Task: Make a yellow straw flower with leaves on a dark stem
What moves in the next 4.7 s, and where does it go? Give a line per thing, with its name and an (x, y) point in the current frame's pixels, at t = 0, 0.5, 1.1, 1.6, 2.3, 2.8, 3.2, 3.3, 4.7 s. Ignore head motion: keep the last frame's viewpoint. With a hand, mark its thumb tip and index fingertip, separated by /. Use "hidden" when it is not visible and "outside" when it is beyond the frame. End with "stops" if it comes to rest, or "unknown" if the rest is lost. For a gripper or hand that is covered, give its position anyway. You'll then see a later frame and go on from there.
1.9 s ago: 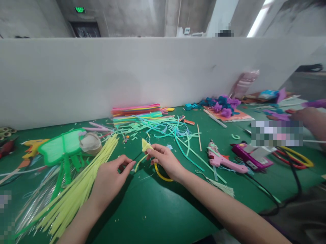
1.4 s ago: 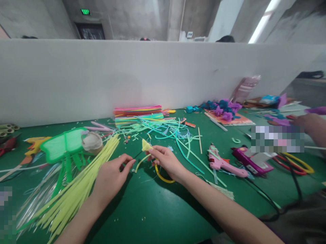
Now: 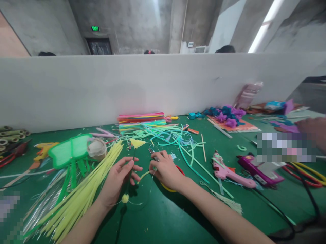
dark stem with yellow flower head and pom-pom: (129, 174) (127, 184) (128, 191) (129, 190) (136, 193) (139, 193) (140, 192) (141, 191) (143, 198)
short yellow pipe cleaner piece: (146, 174) (163, 140) (150, 160) (144, 168) stops
left hand: (135, 161)/(137, 161) (134, 161)/(137, 162) (139, 164)/(139, 170) (137, 164)/(137, 161) (144, 168)/(141, 169) (144, 169)/(141, 167) (144, 169)/(142, 164) (143, 168)/(143, 165) (137, 168)/(139, 169)
right hand: (151, 170)/(150, 169) (164, 147)/(163, 141) (158, 158)/(154, 162) (148, 170)/(141, 170) (149, 170)/(148, 170) (151, 170)/(147, 171) (151, 173)/(148, 172) (152, 172)/(149, 171) (151, 166)/(153, 164)

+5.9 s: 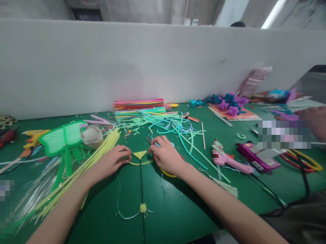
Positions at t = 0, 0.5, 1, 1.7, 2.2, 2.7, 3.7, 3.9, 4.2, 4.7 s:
short yellow pipe cleaner piece: (140, 164) (140, 161) (140, 161) (139, 159) (137, 162) (139, 161) (141, 159) (141, 158) (140, 155) (140, 154)
left hand: (129, 159)/(131, 162) (130, 155)/(130, 157) (133, 154)/(132, 157) (131, 154)/(131, 156) (127, 159)/(130, 162) (129, 155)/(130, 158) (137, 154)/(138, 155) (138, 154)/(139, 152) (138, 153)/(138, 150) (138, 151)/(137, 148)
right hand: (155, 153)/(149, 152) (149, 158)/(150, 158) (147, 154)/(149, 154) (149, 154)/(149, 154) (151, 158)/(151, 156) (148, 160)/(148, 160) (145, 157)/(148, 159) (145, 155)/(145, 157) (144, 154)/(142, 158) (144, 153)/(142, 152)

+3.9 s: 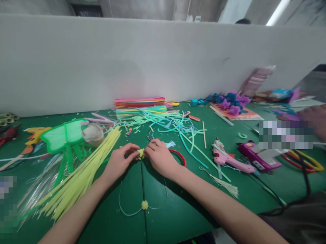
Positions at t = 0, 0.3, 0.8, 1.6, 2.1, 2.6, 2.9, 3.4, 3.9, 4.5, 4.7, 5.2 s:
dark stem with yellow flower head and pom-pom: (143, 181) (142, 177) (143, 177) (143, 176) (143, 175) (143, 175) (144, 175) (145, 176) (145, 176) (147, 176) stops
short yellow pipe cleaner piece: (142, 157) (141, 153) (141, 153) (142, 152) (141, 150) (141, 150) (142, 150) (142, 150) (141, 150) (143, 151) (144, 151) hidden
left hand: (139, 152)/(140, 151) (139, 151)/(138, 148) (139, 149)/(137, 146) (141, 151)/(138, 144) (142, 152)/(141, 152) (139, 152)/(141, 154) (140, 151)/(141, 154) (140, 151)/(142, 153) (140, 151)/(142, 153) (145, 157)/(144, 150) stops
right hand: (146, 153)/(146, 155) (145, 152)/(143, 156) (145, 152)/(143, 150) (144, 154)/(142, 148) (143, 154)/(141, 153) (144, 153)/(140, 152) (143, 152)/(140, 150) (143, 151)/(141, 151) stops

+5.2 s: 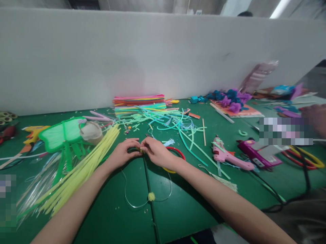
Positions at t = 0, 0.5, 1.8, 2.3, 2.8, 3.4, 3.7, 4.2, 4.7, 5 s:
dark stem with yellow flower head and pom-pom: (147, 175) (147, 175) (148, 173) (143, 171) (141, 170) (143, 183) (143, 184) (149, 185) stops
short yellow pipe cleaner piece: hidden hidden (143, 152) (141, 150) (137, 149) (140, 156) (141, 157) (135, 166) stops
left hand: (142, 153)/(143, 150) (143, 154)/(144, 151) (140, 149)/(138, 151) (135, 147)/(132, 151) (131, 145)/(126, 148) (141, 160)/(142, 150) (141, 159)/(141, 151) (143, 163)/(141, 157) stops
right hand: (144, 148)/(142, 149) (143, 148)/(142, 149) (150, 149)/(149, 149) (152, 148)/(151, 148) (147, 146)/(148, 147) (146, 152)/(145, 151) (148, 152)/(147, 152) (146, 152)/(146, 151) (145, 153)/(146, 153) (145, 153)/(145, 154)

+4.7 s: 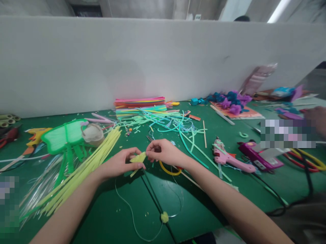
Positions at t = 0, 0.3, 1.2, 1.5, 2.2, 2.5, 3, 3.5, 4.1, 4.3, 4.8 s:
short yellow pipe cleaner piece: (137, 169) (137, 169) (140, 167) (139, 165) (147, 192) stops
long yellow pipe cleaner: hidden hidden hidden hidden hidden (97, 166) (97, 170) (129, 169) (163, 142) (178, 133) (183, 125)
left hand: (145, 164)/(145, 160) (143, 165)/(144, 161) (141, 169)/(145, 151) (141, 159)/(143, 156) (124, 147)/(125, 148) (109, 145)/(108, 142) (111, 138)/(107, 146) (144, 156)/(144, 164) (142, 151)/(143, 160) (140, 149)/(141, 157) (134, 147)/(134, 154)
right hand: (147, 155)/(147, 155) (146, 155)/(147, 156) (150, 155)/(147, 154) (147, 163)/(147, 163) (147, 175)/(146, 174) (147, 157)/(146, 158) (150, 152)/(147, 151) (150, 144)/(146, 145) (149, 149)/(145, 146) (157, 137)/(153, 143) (158, 136)/(154, 145)

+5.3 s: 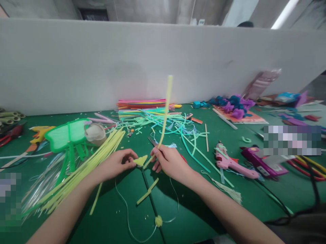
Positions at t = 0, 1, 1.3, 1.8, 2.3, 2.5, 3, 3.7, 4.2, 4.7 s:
dark stem with yellow flower head and pom-pom: (148, 189) (150, 193) (150, 192) (154, 195) (153, 193) (152, 191) (153, 192) (151, 193) (153, 186) (153, 186)
long yellow pipe cleaner: (165, 125) (171, 130) (180, 121) (163, 132) (177, 143) (172, 146) (175, 143) (169, 137) (174, 140) (175, 146)
yellow-handled scissors: (168, 162) (177, 161) (180, 158) (186, 151) stops
long wooden stick: (187, 185) (181, 190) (180, 185) stops
left hand: (138, 164)/(138, 161) (136, 154)/(137, 161) (139, 156)/(141, 154) (140, 174)/(146, 165) (145, 177)/(142, 175) (141, 170)/(141, 173) (143, 170)/(146, 169) (137, 171)/(139, 174) (139, 164)/(139, 167) (137, 161)/(137, 165)
right hand: (152, 150)/(152, 157) (167, 135)/(164, 143) (166, 134)/(163, 144) (150, 157)/(150, 161) (151, 161)/(150, 163) (151, 159)/(151, 162) (149, 159)/(149, 163) (154, 160)/(153, 162) (157, 159)/(156, 160) (153, 165)/(154, 164)

